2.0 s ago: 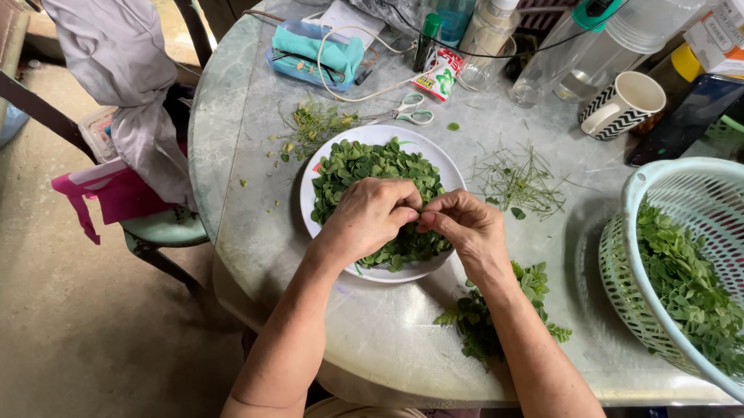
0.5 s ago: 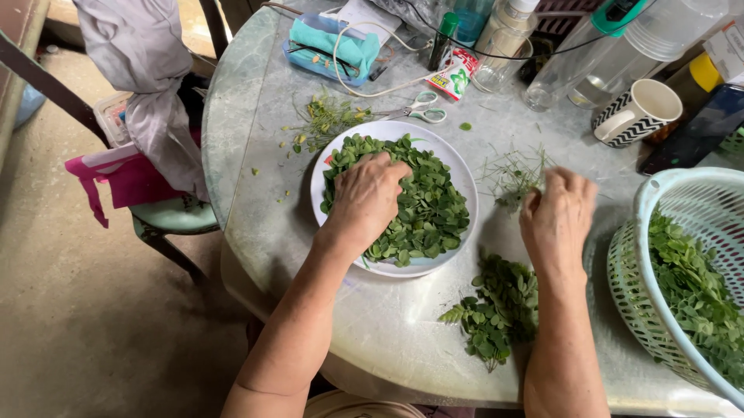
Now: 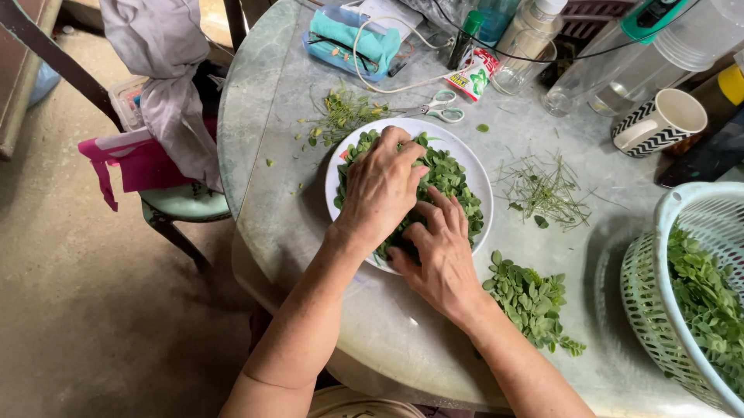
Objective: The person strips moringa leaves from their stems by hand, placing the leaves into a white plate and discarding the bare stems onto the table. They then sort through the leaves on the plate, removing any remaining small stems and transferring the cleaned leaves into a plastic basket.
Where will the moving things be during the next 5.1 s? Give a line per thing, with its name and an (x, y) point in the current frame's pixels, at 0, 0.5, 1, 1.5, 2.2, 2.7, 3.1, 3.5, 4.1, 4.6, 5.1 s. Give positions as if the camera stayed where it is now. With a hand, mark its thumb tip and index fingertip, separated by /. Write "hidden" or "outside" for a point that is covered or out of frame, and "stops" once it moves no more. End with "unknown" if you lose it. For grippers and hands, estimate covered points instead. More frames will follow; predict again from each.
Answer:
left hand: (423, 169)/(418, 157) (431, 207)/(426, 200) (438, 199)/(433, 197) (452, 201)/(443, 201) (442, 191)/(434, 191) (453, 198)/(443, 197) (439, 183)/(435, 185) (391, 179)/(388, 165) (405, 157)/(403, 153) (413, 174)/(415, 160) (400, 194)/(419, 195)
right hand: (395, 253)/(405, 238) (439, 226)/(444, 216) (469, 213)/(475, 189) (462, 211)/(464, 208) (460, 212)/(463, 199) (463, 217)/(461, 212) (571, 190)/(568, 178) (553, 192)/(567, 195) (469, 216)/(470, 202) (517, 193)/(519, 175) (525, 192)/(530, 177)

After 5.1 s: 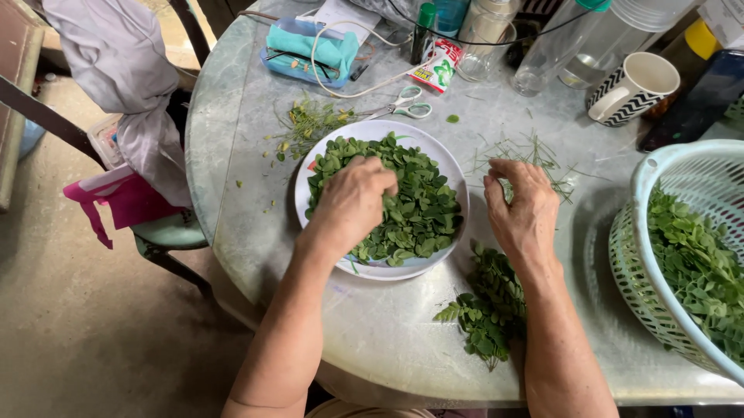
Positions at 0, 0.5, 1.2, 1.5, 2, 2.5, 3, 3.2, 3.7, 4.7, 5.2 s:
left hand: (369, 198)/(389, 196) (407, 195)/(429, 190) (406, 180)/(407, 181) (418, 182)/(420, 176) (422, 191)/(418, 190) (426, 190)/(417, 191) (421, 185)/(413, 186) (411, 178)/(403, 178) (423, 188)/(414, 190) (430, 200)/(426, 197) (396, 188)/(400, 173)
right hand: (492, 179)/(496, 163) (484, 181)/(489, 166) (431, 209)/(429, 196) (453, 196)/(450, 188) (441, 205)/(435, 198) (433, 202)/(436, 196) (453, 196)/(455, 194) (462, 193)/(463, 190) (438, 199)/(434, 192) (443, 203)/(443, 199) (547, 173)/(548, 172)

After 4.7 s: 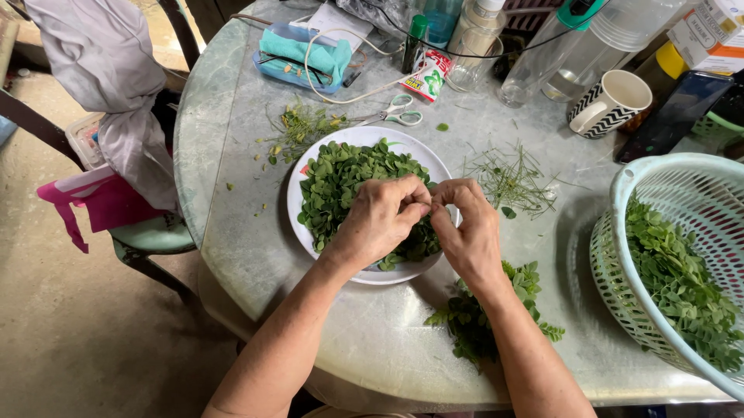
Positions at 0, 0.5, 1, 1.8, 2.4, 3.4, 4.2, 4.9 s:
left hand: (425, 205)/(421, 202) (390, 194)/(394, 178) (389, 183)/(387, 181) (417, 234)/(417, 231) (420, 199)/(417, 197) (420, 193)/(412, 193) (389, 192)/(385, 188) (400, 189)/(401, 181)
right hand: (437, 209)/(436, 204) (532, 182)/(533, 181) (532, 177)/(534, 175) (505, 181)/(511, 179) (422, 215)/(424, 199) (431, 214)/(424, 205) (548, 187)/(545, 180) (503, 181)/(504, 177)

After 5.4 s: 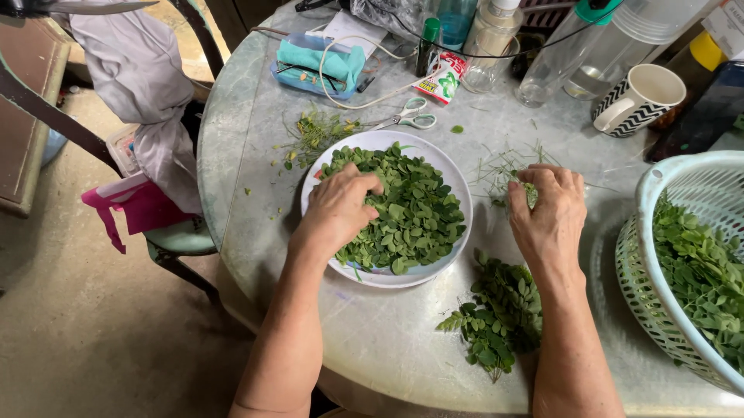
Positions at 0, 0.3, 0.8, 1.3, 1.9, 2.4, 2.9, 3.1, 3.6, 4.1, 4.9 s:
moringa sprig: hidden hidden hidden hidden hidden hidden hidden hidden (541, 280) (457, 221) (442, 206)
left hand: (376, 211)/(377, 190) (384, 180)/(381, 178) (386, 176)/(378, 169) (389, 231)/(404, 204) (384, 176)/(379, 167) (395, 208)/(412, 204) (477, 229)/(477, 227) (518, 274)/(518, 263) (534, 273)/(533, 267) (453, 200)/(454, 202) (449, 195)/(451, 189)
right hand: (516, 186)/(523, 177) (511, 187)/(519, 176) (509, 187)/(516, 177) (435, 239)/(434, 222) (501, 196)/(497, 182) (560, 172)/(557, 166) (606, 157)/(595, 160) (599, 155)/(586, 157) (585, 159)/(572, 160) (495, 188)/(483, 183) (467, 194)/(464, 196)

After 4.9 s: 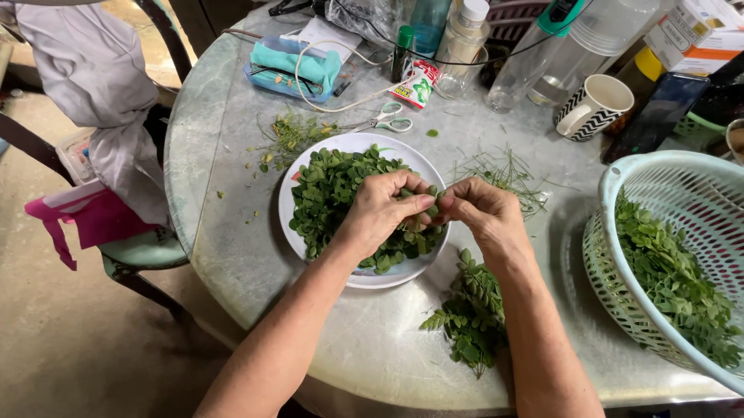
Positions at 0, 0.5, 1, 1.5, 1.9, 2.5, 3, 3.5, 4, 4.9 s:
moringa sprig: (423, 210) (424, 208) (419, 205) (483, 192) (457, 198) (430, 206) (434, 201) (474, 195) hidden hidden
left hand: (430, 199)/(431, 194) (427, 196)/(428, 195) (429, 204)/(426, 199) (415, 198)/(411, 194) (425, 199)/(423, 186) (414, 196)/(411, 199) (427, 194)/(425, 188) (441, 204)/(440, 197) (465, 267)/(483, 271) (407, 173)/(407, 171)
right hand: (446, 198)/(443, 201) (446, 199)/(445, 198) (440, 200)/(439, 204) (497, 181)/(492, 184) (470, 190)/(468, 192) (438, 210)/(437, 215) (433, 210)/(428, 191) (483, 191)/(477, 183) (544, 168)/(558, 157) (471, 189)/(451, 193)

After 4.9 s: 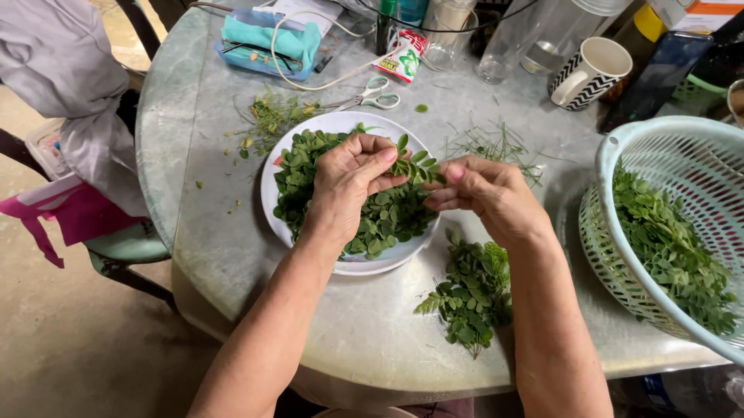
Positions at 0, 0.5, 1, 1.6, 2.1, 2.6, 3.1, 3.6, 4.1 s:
moringa sprig: (413, 166) (413, 179) (417, 189) (456, 170) (439, 180) (429, 189) (430, 183) hidden hidden
left hand: (391, 151)/(391, 149) (416, 173)/(419, 164) (420, 174)/(422, 176) (407, 174)/(404, 171) (419, 183)/(416, 172) (409, 182)/(408, 184) (425, 184)/(425, 178) (458, 237)/(456, 233) (467, 270)/(475, 270)
right hand: (459, 166)/(439, 171) (435, 184)/(433, 186) (434, 177)/(430, 181) (465, 163)/(462, 169) (451, 173)/(448, 179) (441, 186)/(439, 190) (427, 192)/(419, 177) (523, 154)/(528, 128) (543, 134)/(550, 126)

